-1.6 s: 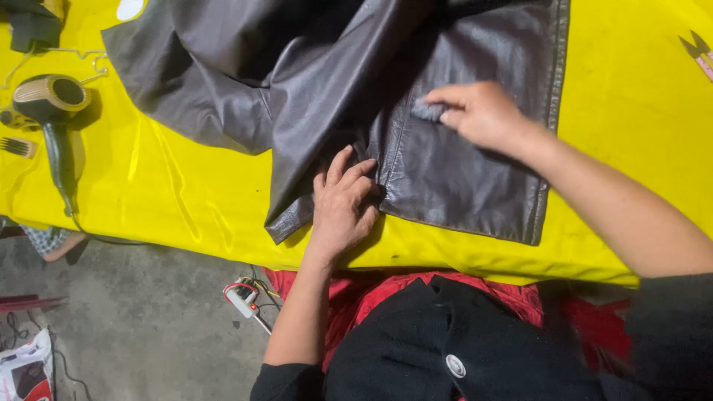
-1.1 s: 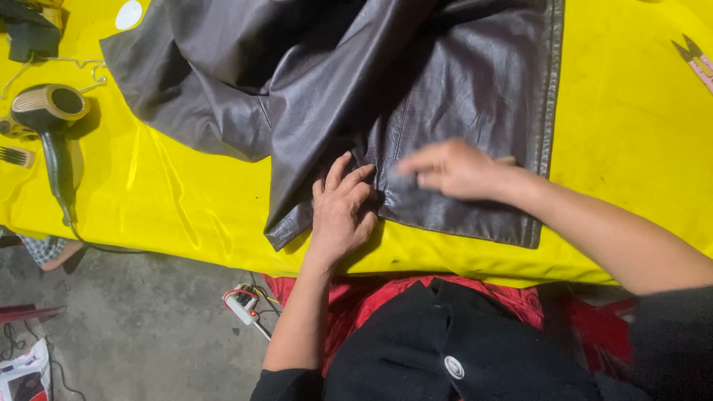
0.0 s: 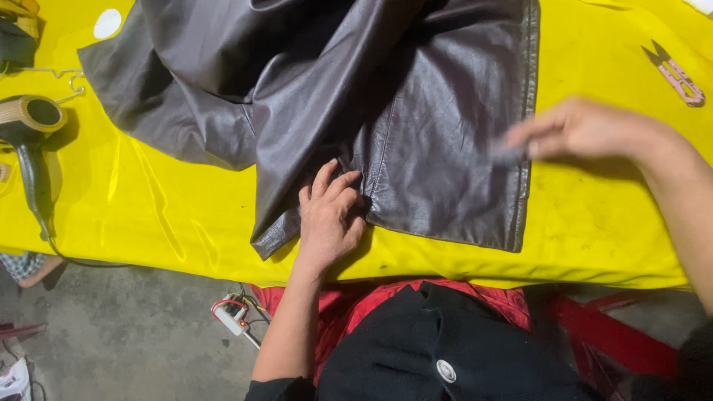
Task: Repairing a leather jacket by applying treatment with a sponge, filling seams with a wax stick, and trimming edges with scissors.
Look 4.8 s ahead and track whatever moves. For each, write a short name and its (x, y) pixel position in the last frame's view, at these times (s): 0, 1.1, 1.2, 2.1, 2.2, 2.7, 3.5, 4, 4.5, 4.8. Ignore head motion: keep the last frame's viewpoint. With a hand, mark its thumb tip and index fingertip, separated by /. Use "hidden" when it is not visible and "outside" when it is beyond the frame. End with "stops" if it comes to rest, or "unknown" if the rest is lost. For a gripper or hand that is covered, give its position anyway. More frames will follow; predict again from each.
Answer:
gray sponge dauber with wooden handle: (510, 150) (497, 117) (480, 175) (428, 149) (414, 113) (390, 137) (482, 147) (509, 150) (498, 168) (464, 112)
right hand: (531, 153)/(501, 144) (512, 130)/(489, 107) (497, 179)/(465, 173) (442, 151)/(417, 141) (432, 117)/(413, 101) (402, 139)/(383, 127) (501, 152)/(476, 138) (532, 161)/(508, 144) (513, 177)/(485, 162) (481, 117)/(462, 102)

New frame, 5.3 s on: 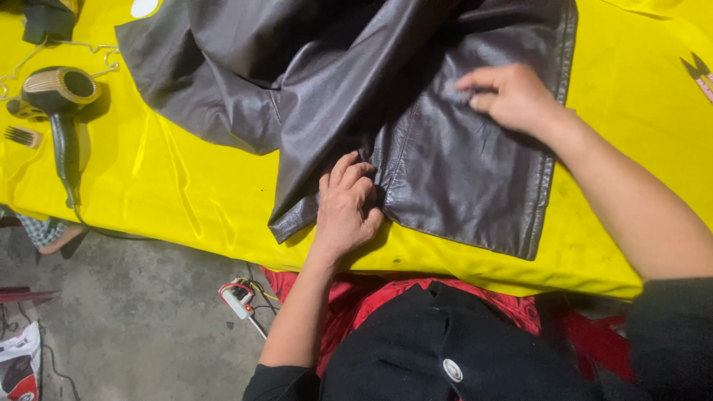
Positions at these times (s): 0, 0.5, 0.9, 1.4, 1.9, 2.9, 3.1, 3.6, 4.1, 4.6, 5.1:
gray sponge dauber with wooden handle: (461, 91) (410, 158) (404, 192) (430, 169) (470, 123) (552, 124) (533, 199) (492, 159) (442, 131) (401, 143) (423, 201)
right hand: (473, 102)/(456, 85) (425, 161)/(403, 152) (423, 192)/(399, 187) (450, 170)/(424, 162) (490, 127)/(467, 115) (575, 136)/(553, 115) (559, 200)/(525, 194) (516, 162)/(487, 151) (463, 135)/(443, 118) (414, 146)/(395, 133) (442, 200)/(418, 197)

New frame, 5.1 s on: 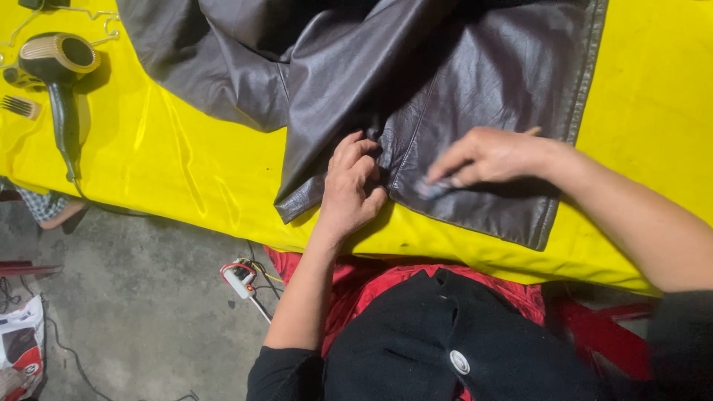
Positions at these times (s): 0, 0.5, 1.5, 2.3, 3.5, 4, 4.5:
gray sponge dauber with wooden handle: (436, 186) (469, 173) (522, 151) (537, 75) (515, 88) (490, 62) (450, 80)
right hand: (456, 185)/(430, 181) (492, 175)/(461, 166) (547, 154)/(512, 143) (555, 88)/(537, 64) (535, 99)/(515, 75) (507, 73)/(488, 51) (460, 91)/(445, 70)

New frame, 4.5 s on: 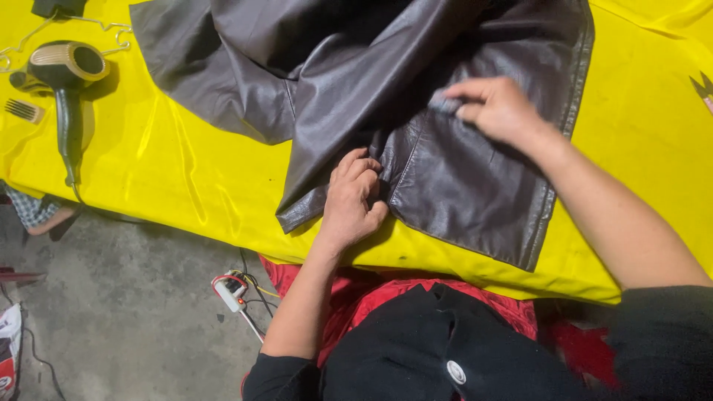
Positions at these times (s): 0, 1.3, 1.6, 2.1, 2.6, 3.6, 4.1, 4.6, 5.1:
gray sponge dauber with wooden handle: (448, 102) (532, 143) (506, 154) (487, 100) (609, 84) outside hidden hidden hidden
small spray bottle with white cap: hidden hidden hidden outside outside outside outside (668, 13) (515, 90)
left hand: (378, 204)/(374, 198) (374, 204)/(370, 196) (375, 205)/(370, 197) (375, 204)/(371, 199) (381, 199)/(378, 194) (375, 194)/(372, 187) (376, 191)/(371, 183) (378, 190)/(372, 183) (378, 192)/(376, 186)
right hand: (457, 113)/(443, 93) (554, 152)/(532, 134) (525, 169)/(499, 155) (493, 119)/(483, 97) outside outside outside (646, 49)/outside (485, 115)/(482, 85)

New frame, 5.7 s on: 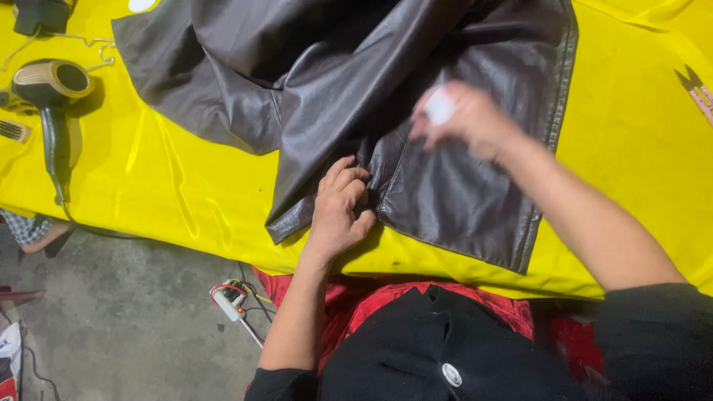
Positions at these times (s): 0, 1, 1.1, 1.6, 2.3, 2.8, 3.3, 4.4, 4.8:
small spray bottle with white cap: (441, 108) (405, 174) (402, 189) (496, 92) (529, 182) (513, 148) (496, 103) (557, 73) (536, 89)
left hand: (366, 213)/(363, 207) (366, 214)/(362, 208) (366, 213)/(362, 208) (364, 213)/(358, 206) (364, 214)/(358, 207) (366, 213)/(360, 207) (364, 212)/(358, 206) (433, 118)/(433, 64) (420, 134)/(421, 69)
right hand: (427, 141)/(424, 110) (401, 189)/(384, 166) (398, 202)/(382, 180) (471, 123)/(472, 89) (509, 213)/(494, 191) (501, 167)/(492, 134) (485, 120)/(476, 97) (535, 84)/(550, 53) (517, 100)/(516, 71)

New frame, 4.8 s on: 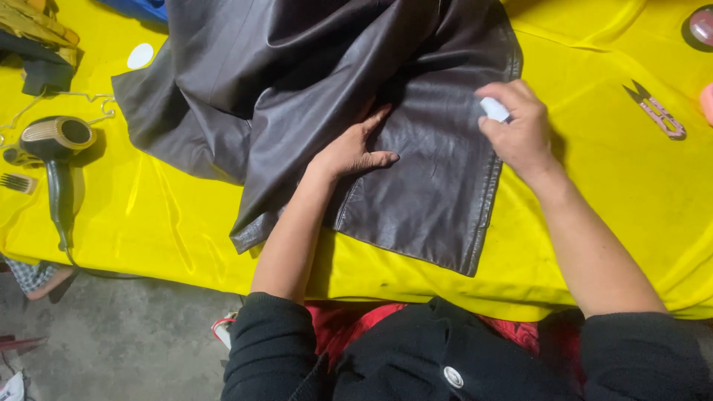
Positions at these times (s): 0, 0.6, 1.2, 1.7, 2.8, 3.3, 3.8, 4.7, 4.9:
small spray bottle with white cap: (497, 110) (503, 96) (436, 96) (423, 126) (366, 193) (428, 254) (453, 221) (491, 125) (466, 131)
left hand: (394, 159)/(389, 100) (396, 160)/(388, 102) (397, 159)/(387, 101) (376, 125)/(381, 87) (354, 110)/(355, 80) (385, 151)/(387, 109) (387, 161)/(386, 112) stops
right hand: (481, 121)/(476, 96) (477, 112)/(485, 86) (423, 114)/(422, 90) (412, 131)/(404, 109) (360, 202)/(347, 189) (421, 272)/(406, 258) (443, 230)/(429, 211) (471, 139)/(474, 113) (456, 143)/(456, 120)

